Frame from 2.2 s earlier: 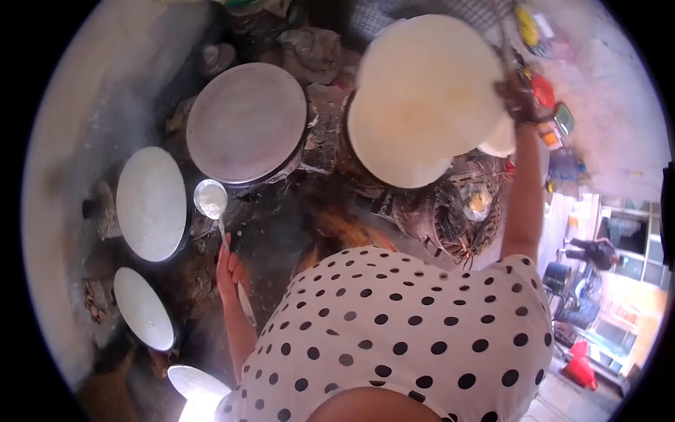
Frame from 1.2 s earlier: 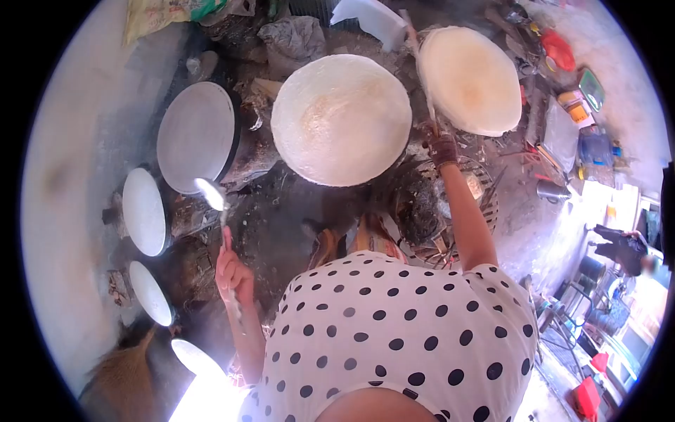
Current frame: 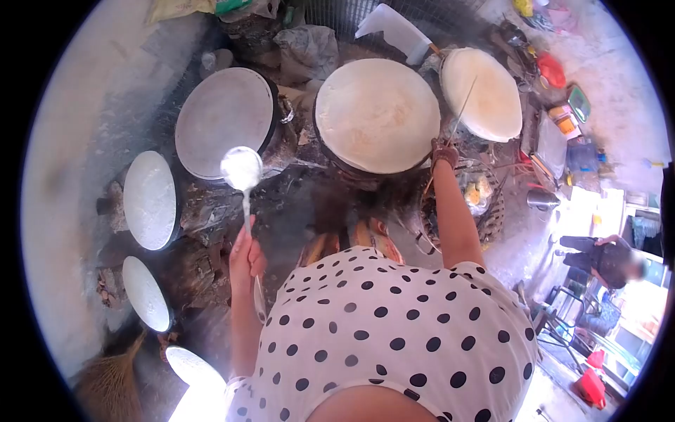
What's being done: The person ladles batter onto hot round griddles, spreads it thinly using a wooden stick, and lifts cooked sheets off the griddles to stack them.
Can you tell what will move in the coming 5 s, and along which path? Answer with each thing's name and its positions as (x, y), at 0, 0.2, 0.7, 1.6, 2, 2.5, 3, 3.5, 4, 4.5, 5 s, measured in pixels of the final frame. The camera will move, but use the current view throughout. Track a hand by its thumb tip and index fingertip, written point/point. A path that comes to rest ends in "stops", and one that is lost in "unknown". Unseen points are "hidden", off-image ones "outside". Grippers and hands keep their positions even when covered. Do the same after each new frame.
metal ladle: (247, 203) (255, 212) (250, 213) (280, 183) (310, 191) (296, 344) (317, 381) (314, 362) outside (248, 400) (197, 235)
flat wooden spreading stick: (461, 114) (456, 97) (437, 71) (557, 69) (449, 95) (280, 205) (288, 377) (308, 359) outside (257, 368) (274, 202)
thin round cooked sheet: (378, 115) (378, 115) (378, 115) (506, 76) (483, 92) stops
left hand: (245, 236)/(249, 221) (254, 239)/(261, 226) (252, 239)/(255, 225) (278, 208)/(284, 194) (308, 220)/(315, 205) (304, 351)/(296, 345) (321, 380)/(320, 378) (321, 363)/(321, 358) outside (263, 403)/(258, 395) (195, 250)/(200, 236)
right hand: (432, 142)/(443, 146) (431, 134)/(441, 136) (430, 119)/(436, 124) (545, 74)/(553, 71) (488, 119)/(486, 113) (337, 210)/(333, 205) (290, 369)/(286, 365) (311, 356)/(306, 353) outside (289, 354)/(272, 356) (335, 224)/(333, 211)

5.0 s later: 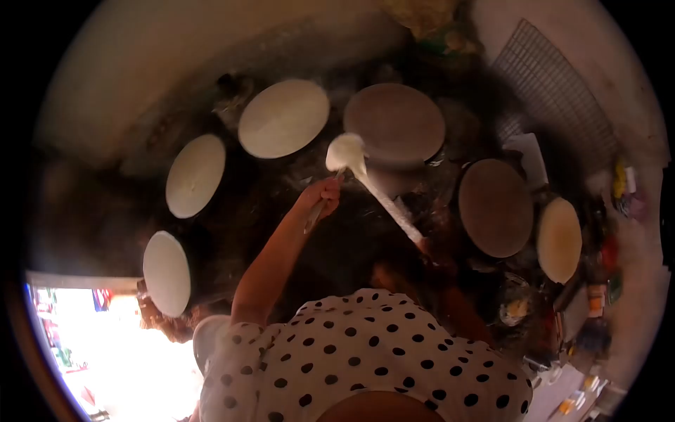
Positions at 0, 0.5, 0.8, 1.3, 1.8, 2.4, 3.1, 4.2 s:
metal ladle: (337, 175) (416, 115) (403, 101) (335, 87) (314, 114) (316, 139) (319, 150) (317, 163)
flat wooden spreading stick: (392, 209) (446, 145) (425, 132) (428, 135) (420, 120) (397, 105) (412, 106) (399, 109)
left hand: (326, 182)/(336, 178) (415, 119)/(414, 125) (397, 112)/(399, 106) (330, 102)/(332, 97) (302, 130)/(312, 130) (309, 155)/(317, 150) (315, 170)/(321, 163) (314, 181)/(320, 175)
right hand: (423, 259)/(428, 249) (459, 182)/(464, 170) (423, 161)/(428, 155) (415, 157)/(422, 154) (418, 145)/(423, 139) (407, 130)/(409, 127) (422, 126)/(422, 124) (421, 130)/(419, 123)

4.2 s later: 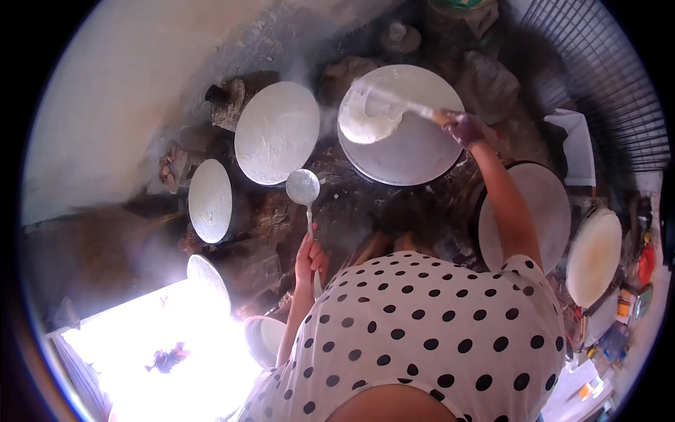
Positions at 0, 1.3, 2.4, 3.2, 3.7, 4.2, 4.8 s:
metal ladle: (309, 214) (274, 271) (293, 249) (307, 233) (330, 234) (373, 158) (347, 215)
flat wooden spreading stick: (409, 105) (381, 170) (439, 165) (449, 148) (437, 148) (433, 164) (425, 163)
left hand: (309, 239)/(315, 227) (274, 289)/(280, 279) (290, 268)/(297, 256) (304, 256)/(312, 244) (320, 250)/(331, 242) (376, 167)/(382, 170) (337, 229)/(350, 220)
right hand: (440, 133)/(436, 121) (367, 189)/(370, 193) (427, 202)/(431, 204) (434, 184)/(441, 173) (442, 174)/(445, 167) (432, 199)/(437, 188) (431, 177)/(430, 167)

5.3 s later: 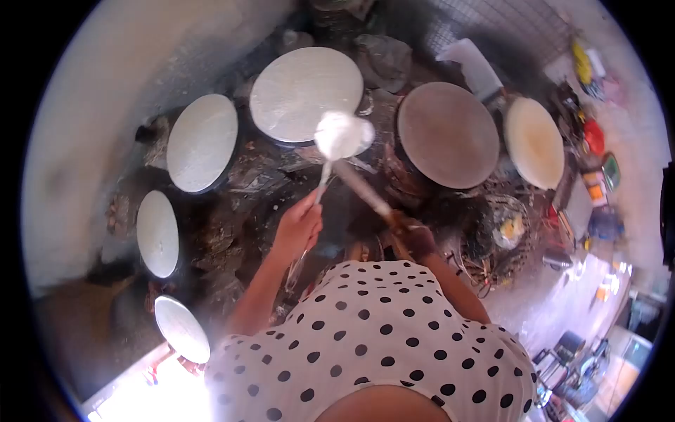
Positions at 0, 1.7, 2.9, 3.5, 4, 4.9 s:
metal ladle: (325, 177) (356, 192) (380, 196) (381, 202) (375, 220) (326, 251)
flat wooden spreading stick: (364, 192) (479, 156) (455, 128) (450, 129) (456, 140) (432, 184)
left hand: (321, 204)/(327, 195) (349, 212)/(356, 203) (375, 219)/(381, 210) (378, 223)/(384, 213) (376, 242)/(381, 231) (322, 271)/(329, 260)
right hand: (399, 228)/(397, 216) (468, 172)/(469, 169) (474, 155)/(473, 147) (475, 156)/(474, 145) (486, 155)/(481, 147) (423, 204)/(421, 201)

